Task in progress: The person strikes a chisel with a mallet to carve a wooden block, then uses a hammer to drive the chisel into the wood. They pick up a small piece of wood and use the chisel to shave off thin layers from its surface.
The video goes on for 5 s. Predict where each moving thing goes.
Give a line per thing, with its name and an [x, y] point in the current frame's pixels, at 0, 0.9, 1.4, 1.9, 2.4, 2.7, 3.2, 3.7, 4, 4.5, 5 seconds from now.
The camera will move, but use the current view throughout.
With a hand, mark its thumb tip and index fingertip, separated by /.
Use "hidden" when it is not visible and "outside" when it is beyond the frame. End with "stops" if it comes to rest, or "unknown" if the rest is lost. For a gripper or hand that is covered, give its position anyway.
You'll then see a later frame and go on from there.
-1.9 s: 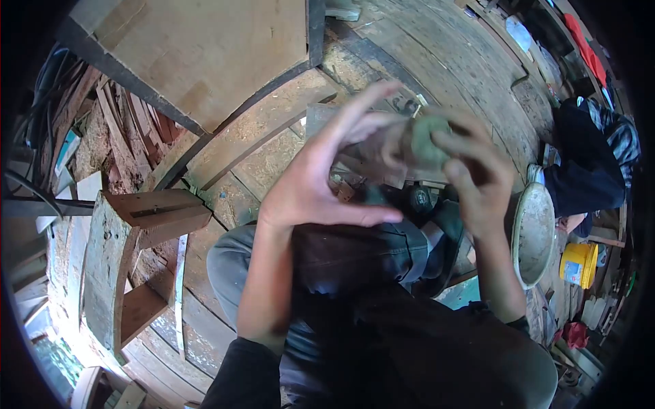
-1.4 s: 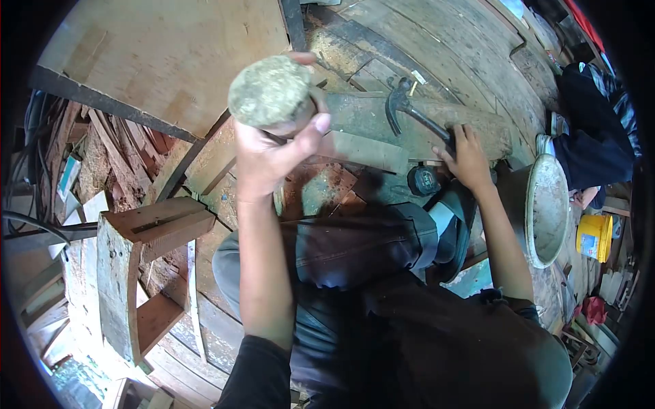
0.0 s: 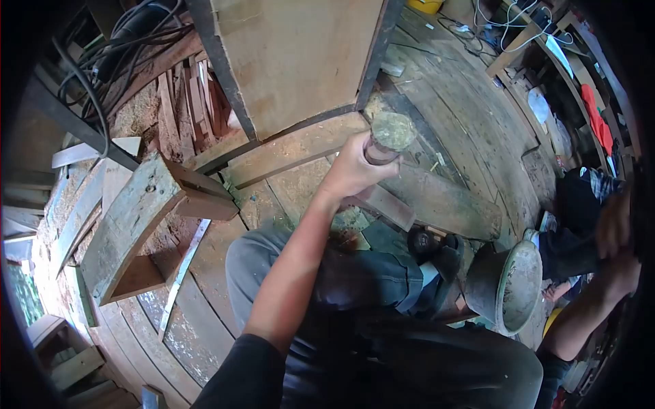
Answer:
wooden-handled chisel: [385, 143] [391, 141] [397, 141] [387, 150] [355, 164] [381, 176] [396, 207] [366, 218] [317, 176] [300, 170] [258, 167]
black claw hammer: [617, 230] [537, 215] [546, 239] [484, 169] [447, 203] [454, 216] stops
small wooden block: [385, 204] [385, 204] [385, 204] [385, 204] [385, 204] [385, 204] [376, 203] [372, 203] [368, 198] [370, 195] [376, 187]
left hand: [400, 164]/[400, 144] [404, 164]/[403, 141] [404, 165]/[406, 141] [400, 177]/[400, 150] [391, 174]/[388, 142] [405, 192]/[406, 159] [422, 236]/[424, 212] [393, 251]/[396, 231] [262, 192]/[270, 154] [214, 147]/[230, 153] [155, 160]/[172, 157]

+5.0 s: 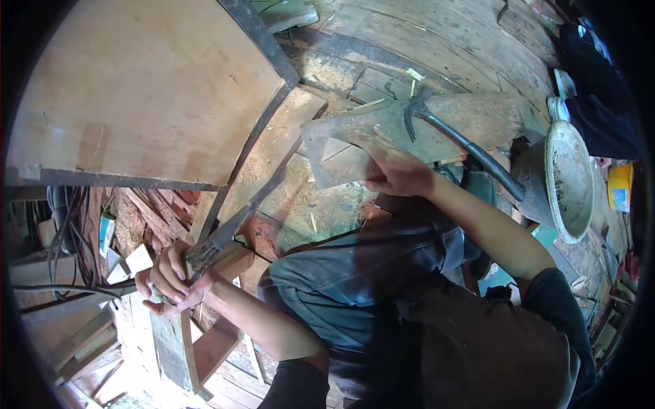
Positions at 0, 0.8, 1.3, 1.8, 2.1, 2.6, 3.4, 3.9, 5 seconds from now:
wooden-handled chisel: [217, 240] [260, 229] [275, 213] [284, 211] [289, 199] [277, 189] [281, 168] [281, 172] [273, 147]
left hand: [140, 304]/[146, 296] [177, 298]/[216, 263] [198, 273]/[239, 245] [198, 250]/[235, 223] [197, 231]/[240, 203] [205, 176]/[260, 142] [191, 159]/[264, 113] [202, 153]/[265, 119] [302, 151]/[278, 78]
right hand: [365, 183]/[353, 136] [367, 187]/[350, 140] [372, 165]/[348, 137] [375, 168]/[348, 145] [376, 170]/[348, 145] [376, 170]/[348, 144] [378, 170]/[349, 143] [379, 174]/[350, 144] [377, 169]/[349, 144]

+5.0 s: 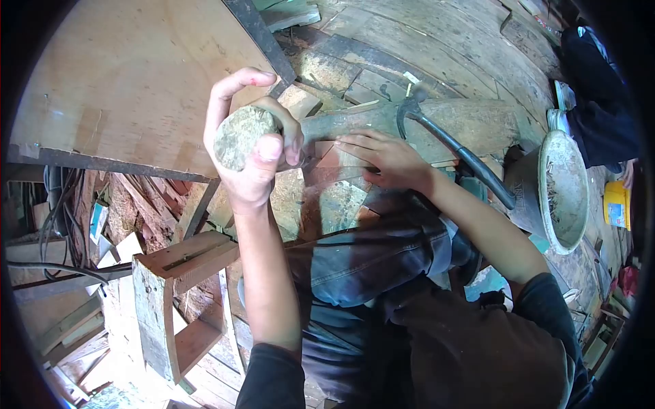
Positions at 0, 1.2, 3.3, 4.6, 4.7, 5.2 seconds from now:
wooden-handled chisel: [251, 136] [267, 133] [303, 117] [278, 152] [276, 158] [278, 146]
black claw hammer: [451, 144] [445, 138] outside [470, 150] stops
small wooden block: [344, 156] [371, 159] [371, 159] [355, 162] stops
left hand: [274, 139]/[262, 72] [306, 130]/[298, 102] [320, 140]/[316, 110] [327, 157]/[315, 124] [328, 168]/[314, 138] [324, 171]/[303, 100]
right hand: [365, 169]/[337, 142] [466, 169]/[476, 153] [478, 222]/[481, 143] [360, 176]/[347, 141] stops

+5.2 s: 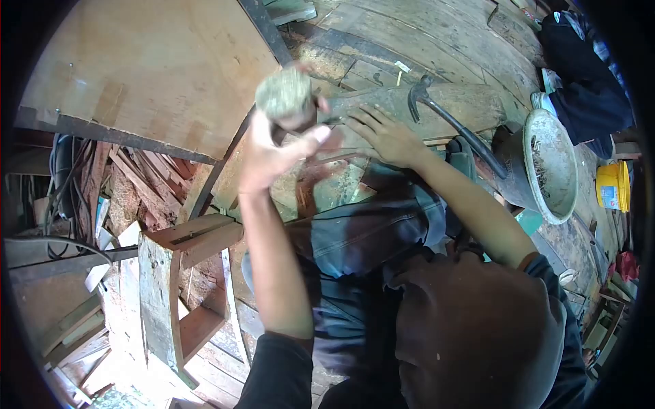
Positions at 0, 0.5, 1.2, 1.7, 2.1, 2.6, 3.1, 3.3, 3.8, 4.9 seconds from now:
wooden-handled chisel: [293, 106] [296, 111] [267, 182] [254, 191] [236, 171] [311, 122] [270, 141] [247, 148] [259, 141] [267, 129]
small wooden block: [353, 141] [346, 137] [349, 134] [348, 134] [366, 131] [428, 113] [375, 116] [376, 123] [358, 133] [359, 138]
left hand: [331, 124]/[313, 72] [400, 44]/[384, 2] [251, 209]/[252, 175] [261, 213]/[253, 161] [245, 166]/[199, 149] [288, 131]/[226, 105] [278, 153]/[210, 130] [258, 154]/[197, 133] [257, 146]/[202, 127] [239, 144]/[187, 107]
right hand: [358, 153]/[348, 117] [358, 150]/[347, 117] [360, 149]/[349, 115] [359, 149]/[349, 116] [380, 152]/[370, 120] [427, 145]/[441, 109] [385, 138]/[388, 103] [386, 137]/[389, 104] [382, 162]/[376, 127] [389, 166]/[374, 133]

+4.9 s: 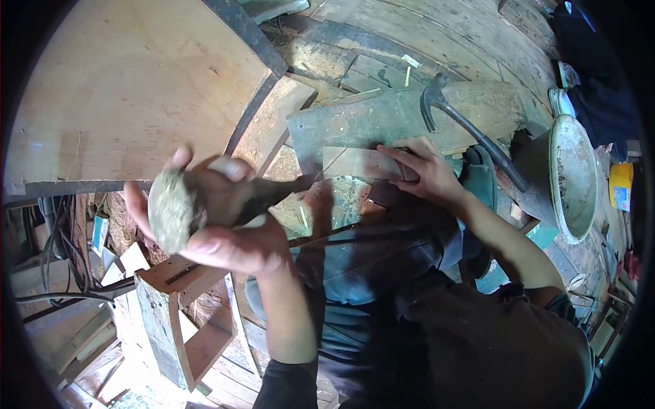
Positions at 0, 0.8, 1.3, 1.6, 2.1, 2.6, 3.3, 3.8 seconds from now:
wooden-handled chisel: [233, 200] [332, 110] [322, 108] [312, 106] [308, 121] [303, 126] [332, 125] [356, 124]
black claw hammer: [475, 133] [475, 133] [475, 133] [475, 133] [475, 133] [475, 133] [475, 133] [463, 125]
small wooden block: [364, 164] [368, 163] [368, 164] [367, 164] [367, 164] [367, 163] [397, 168] [396, 169]
left hand: [193, 248]/[131, 180] [359, 139]/[232, 53] [323, 114]/[217, 52] [314, 115]/[208, 58] [318, 153]/[204, 71] [303, 149]/[196, 78] [357, 102]/[333, 52] [388, 119]/[379, 80]
right hand: [400, 185]/[381, 149] [398, 183]/[383, 148] [398, 183]/[384, 148] [397, 182]/[384, 148] [398, 183]/[383, 148] [400, 184]/[382, 147] [400, 184]/[383, 145] [476, 133]/[484, 119]

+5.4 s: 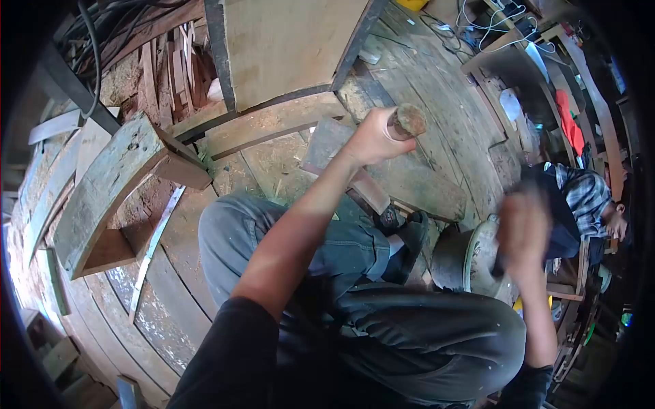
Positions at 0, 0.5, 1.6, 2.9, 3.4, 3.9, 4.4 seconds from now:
wooden-handled chisel: [402, 125] [395, 167] [371, 172] [364, 161] [368, 150] [355, 151] [349, 161]
black claw hammer: [527, 199] [464, 176] [430, 191] stops
small wooden block: [366, 189] [373, 201] [372, 193] [369, 214] [422, 201] [405, 200] [397, 205]
left hand: [415, 146]/[417, 127] [402, 183]/[412, 154] [397, 200]/[403, 179] [334, 155]/[354, 197] [340, 141]/[328, 88] [255, 96]/[260, 83] [314, 176]/[317, 126]
right hand: [522, 206]/[518, 202] [462, 197]/[464, 197] [370, 201]/[391, 175] [372, 214]/[379, 200] [418, 206]/[418, 198] [401, 198]/[397, 194] [403, 197]/[396, 204]

